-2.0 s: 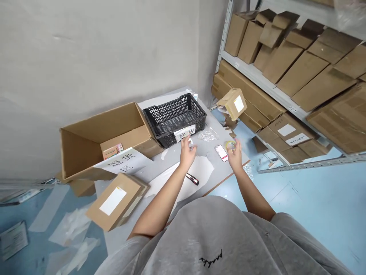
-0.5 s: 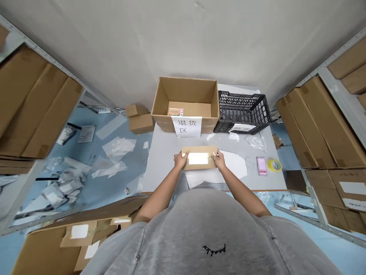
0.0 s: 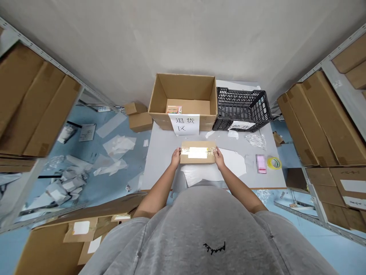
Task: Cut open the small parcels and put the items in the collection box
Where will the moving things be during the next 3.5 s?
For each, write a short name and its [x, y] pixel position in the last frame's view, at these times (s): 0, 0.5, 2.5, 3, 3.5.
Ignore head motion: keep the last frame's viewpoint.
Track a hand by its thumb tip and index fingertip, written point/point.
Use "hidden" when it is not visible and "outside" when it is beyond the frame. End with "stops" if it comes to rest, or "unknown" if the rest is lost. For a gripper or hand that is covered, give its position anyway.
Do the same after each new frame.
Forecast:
small taped cardboard parcel with white label: [197, 153] [198, 152] [200, 152] [194, 148] [195, 145]
left hand: [179, 148]/[182, 149] [186, 156]/[184, 155] [186, 149]/[190, 150] [181, 149]/[173, 146] [190, 148]/[182, 142]
right hand: [214, 150]/[215, 147] [212, 156]/[214, 149] [214, 150]/[215, 149] [211, 148]/[211, 145] [205, 149]/[206, 144]

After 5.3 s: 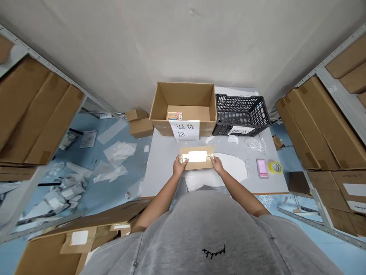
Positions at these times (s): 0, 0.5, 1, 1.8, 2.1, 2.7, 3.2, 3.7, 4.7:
red and black utility knife: hidden hidden hidden hidden hidden [220, 167] [197, 155] [188, 157] [228, 159]
left hand: [188, 158]/[182, 155] [184, 156]/[180, 151] [206, 164]/[198, 152] [185, 155]/[181, 148] [182, 158]/[182, 155] [182, 161]/[177, 156] [180, 158]/[180, 155] [181, 158]/[180, 154] [185, 162]/[178, 156]
right hand: [209, 155]/[208, 157] [211, 154]/[210, 156] [212, 154]/[211, 151] [207, 156]/[211, 152] [210, 157]/[213, 153] [221, 169]/[222, 168] [197, 159]/[196, 156] [188, 159]/[189, 160] [224, 157]/[225, 158]

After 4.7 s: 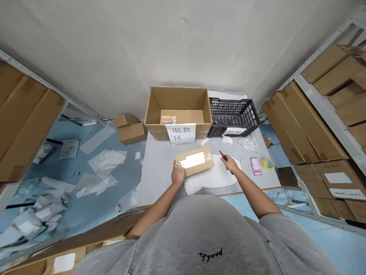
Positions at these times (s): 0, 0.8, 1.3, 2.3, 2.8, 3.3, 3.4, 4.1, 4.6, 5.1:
red and black utility knife: [225, 160] [211, 166] [210, 165] [207, 165] [202, 168] [204, 166] [206, 168] [214, 168] [214, 156] [215, 157]
left hand: [183, 166]/[175, 160] [201, 155]/[199, 148] [201, 155]/[199, 148] [204, 155]/[204, 149] [204, 154]/[204, 149] [205, 157]/[205, 151] [206, 156]/[205, 151] [207, 159]/[207, 151] [208, 163]/[207, 157] [211, 165]/[207, 161]
right hand: [221, 158]/[222, 159] [211, 159]/[209, 160] [208, 156]/[206, 160] [208, 157]/[205, 159] [205, 159]/[201, 161] [207, 157]/[202, 160] [208, 158]/[204, 160] [215, 159]/[212, 162] [206, 156]/[210, 155] [210, 153]/[214, 155]

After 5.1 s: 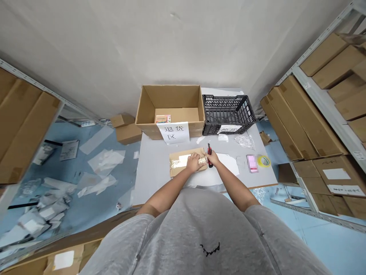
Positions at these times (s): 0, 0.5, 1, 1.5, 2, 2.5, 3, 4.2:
small taped cardboard parcel with white label: [188, 162] [188, 162] [187, 163] [187, 162] [187, 162] [188, 163] [187, 161] [185, 170]
red and black utility knife: [209, 155] [210, 165] [211, 169] [211, 168] [210, 168] [212, 161] [183, 147] [189, 157]
left hand: [205, 163]/[201, 160] [204, 162]/[201, 160] [203, 162]/[201, 160] [203, 161]/[202, 160] [204, 161]/[203, 160] [193, 162]/[191, 155] [181, 166]/[172, 164] [184, 154]/[180, 148]
right hand: [204, 152]/[208, 153] [208, 163]/[207, 164] [208, 164]/[207, 166] [207, 163]/[207, 165] [206, 163]/[207, 165] [209, 160]/[209, 159] [183, 158]/[184, 150] [186, 153]/[186, 155]

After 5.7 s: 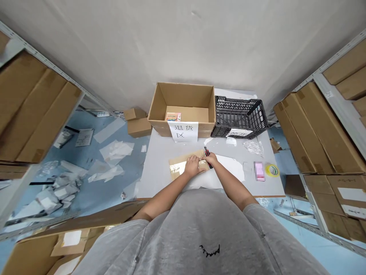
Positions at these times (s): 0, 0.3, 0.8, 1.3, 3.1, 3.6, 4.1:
small taped cardboard parcel with white label: [188, 164] [188, 164] [188, 165] [188, 165] [195, 161] [195, 163] [193, 160]
red and black utility knife: [208, 155] [209, 154] [210, 164] [211, 168] [216, 166] stops
left hand: [205, 168]/[200, 161] [205, 163]/[201, 161] [205, 163]/[203, 162] [205, 163]/[203, 162] [183, 172]/[180, 164] unknown
right hand: [201, 158]/[205, 156] [204, 154]/[206, 155] [210, 166]/[209, 164] [211, 170]/[210, 168] unknown

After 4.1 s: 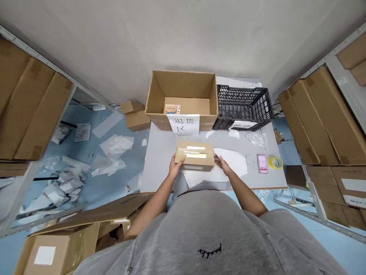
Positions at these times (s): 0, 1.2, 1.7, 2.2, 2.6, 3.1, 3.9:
red and black utility knife: [217, 158] [185, 157] [195, 159] [232, 163] [217, 159] [220, 158] [219, 169]
left hand: [183, 158]/[178, 153] [186, 161]/[179, 153] [185, 162]/[178, 153] [183, 163]/[177, 153] [202, 156]/[204, 146] [203, 157]/[204, 147] [212, 157]/[213, 148]

